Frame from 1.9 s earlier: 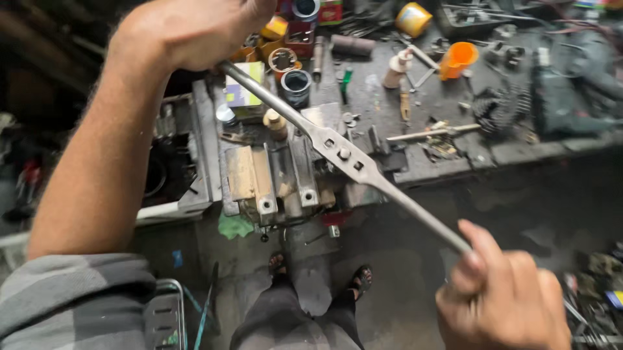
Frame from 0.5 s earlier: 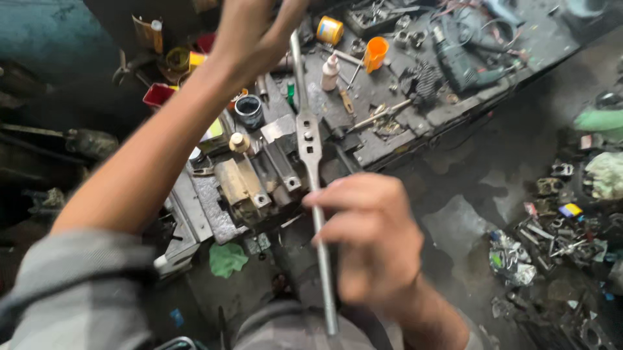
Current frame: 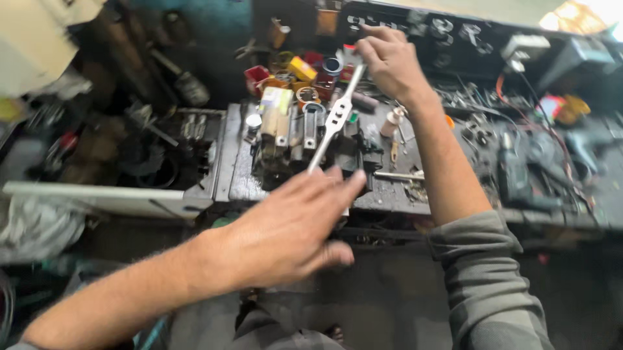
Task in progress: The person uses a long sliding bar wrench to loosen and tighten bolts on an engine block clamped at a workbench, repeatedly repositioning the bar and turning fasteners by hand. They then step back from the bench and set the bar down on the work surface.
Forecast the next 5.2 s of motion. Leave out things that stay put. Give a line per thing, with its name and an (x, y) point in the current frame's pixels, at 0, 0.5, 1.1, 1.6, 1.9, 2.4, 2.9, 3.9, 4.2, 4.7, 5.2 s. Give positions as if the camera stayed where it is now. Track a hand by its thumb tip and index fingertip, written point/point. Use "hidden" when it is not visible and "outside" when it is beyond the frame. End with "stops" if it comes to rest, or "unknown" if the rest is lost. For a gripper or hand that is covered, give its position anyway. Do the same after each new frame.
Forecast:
long steel bar wrench: (339, 115) (333, 117) (342, 134) (344, 122) (345, 119) (346, 136) (347, 121) (337, 130) (337, 139) (340, 119) (340, 127)
left hand: (351, 252)/(359, 172) (333, 211)/(294, 127) (282, 46)/(271, 59) (316, 21)/(311, 22) (317, 10)/(314, 19) (352, 60)/(341, 58) (399, 31)/(403, 26) (253, 144)/(223, 83) (290, 49)/(281, 28) (299, 34)/(293, 18) (314, 47)/(301, 41)
right hand: (367, 48)/(360, 51) (385, 48)/(377, 64) (451, 203)/(442, 197) (422, 191)/(422, 174) (390, 176)/(369, 154) (326, 227)/(317, 207) (364, 151)/(353, 147) (424, 97)/(423, 103) (437, 209)/(434, 206) (420, 185)/(418, 163) (378, 178)/(360, 156)

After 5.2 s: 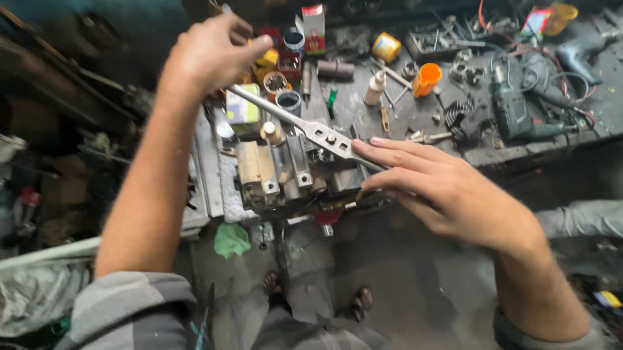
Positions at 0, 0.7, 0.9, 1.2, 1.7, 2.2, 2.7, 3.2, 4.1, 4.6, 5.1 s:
long steel bar wrench: (330, 140) (340, 143) (334, 135) (331, 144) (319, 130) (319, 145) (325, 144) (327, 128) (332, 145) (339, 129) (325, 124)
left hand: (268, 42)/(248, 34) (370, 11)/(357, 15) (318, 1)/outside (411, 329)/(420, 284) (372, 232)/(362, 180) (210, 171)/(164, 121) (248, 27)/(239, 11) outside/(224, 2) (356, 49)/(329, 45) (360, 34)/(360, 23) (397, 281)/(377, 260)
right hand: (395, 200)/(369, 183) (330, 224)/(325, 198) (352, 200)/(346, 170) (328, 37)/(312, 25) (302, 20)/(308, 32) (425, 79)/(411, 80) (456, 193)/(445, 183) (431, 181)/(422, 147) (306, 270)/(299, 247) (402, 203)/(387, 204) (307, 30)/(300, 32)

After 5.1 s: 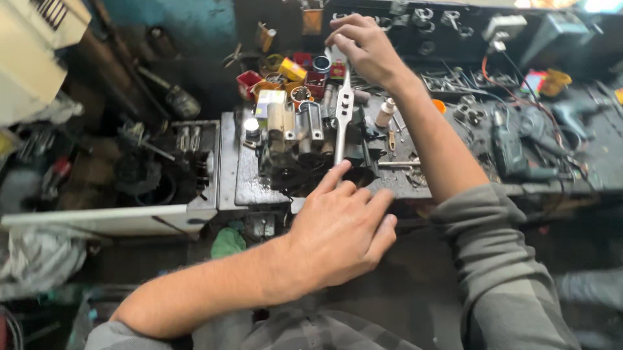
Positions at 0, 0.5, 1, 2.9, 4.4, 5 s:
long steel bar wrench: (345, 104) (341, 115) (341, 126) (348, 120) (349, 137) (345, 112)
left hand: (390, 224)/(375, 212) (372, 213)/(363, 160) (259, 84)/(233, 61) (391, 39)/(389, 39) unknown
right hand: (340, 41)/(334, 44) (348, 47)/(347, 60) (420, 141)/(424, 136) (358, 154)/(359, 161) (442, 196)/(437, 193) (384, 173)/(356, 142)

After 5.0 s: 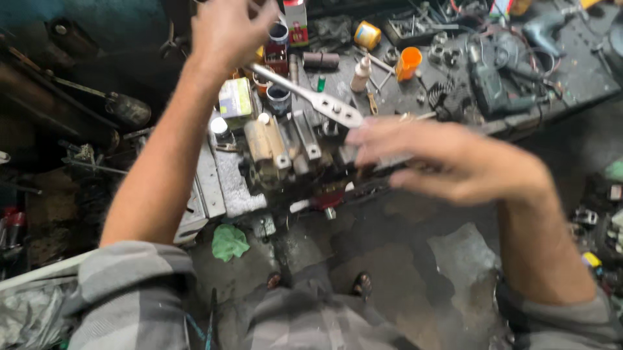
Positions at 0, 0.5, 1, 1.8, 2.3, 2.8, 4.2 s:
long steel bar wrench: (336, 109) (341, 120) (335, 117) (326, 112) (326, 120) (323, 105) (337, 103)
right hand: (406, 184)/(370, 159) (356, 246)/(352, 230) (400, 162)/(389, 165) (312, 6)/(319, 11) (451, 100)/(437, 101) (442, 145)/(439, 117) (337, 175)/(326, 161)

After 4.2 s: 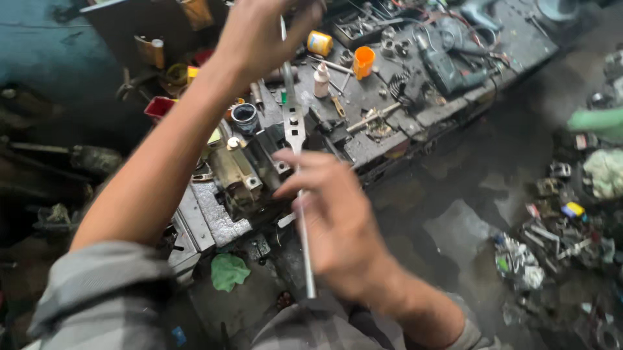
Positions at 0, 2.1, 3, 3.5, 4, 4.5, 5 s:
long steel bar wrench: (294, 122) (298, 121) (288, 123) (296, 136) (293, 121) (295, 124) (291, 127)
left hand: (308, 34)/(312, 31) (291, 34)/(282, 26) (378, 206)/(346, 162) unknown
right hand: (306, 196)/(292, 184) (396, 202)/(372, 207) (254, 36)/(258, 41) (416, 135)/(406, 135) (395, 184)/(391, 166) (209, 64)/(197, 56) (219, 64)/(222, 58)

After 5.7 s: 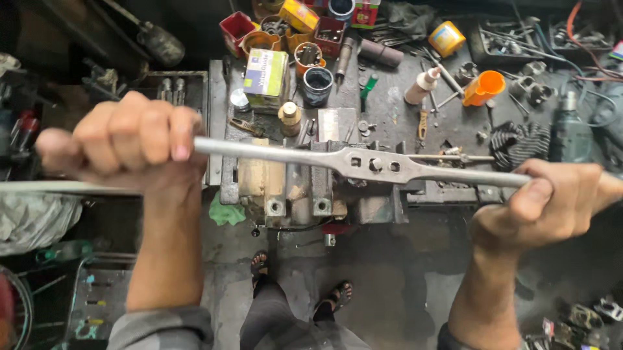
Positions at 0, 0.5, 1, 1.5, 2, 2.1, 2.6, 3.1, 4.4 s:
long steel bar wrench: (376, 164) (379, 153) (366, 149) (369, 168) (384, 164) (384, 164) (365, 146) (357, 152) (370, 157)
left hand: (46, 149)/(117, 179) (110, 12)/(149, 93) (235, 45)/outside unknown
right hand: (535, 185)/(519, 181) (617, 197)/(585, 171) outside/(576, 232) outside (483, 342)/(496, 346) (534, 223)/(536, 206) outside outside outside/(583, 200)

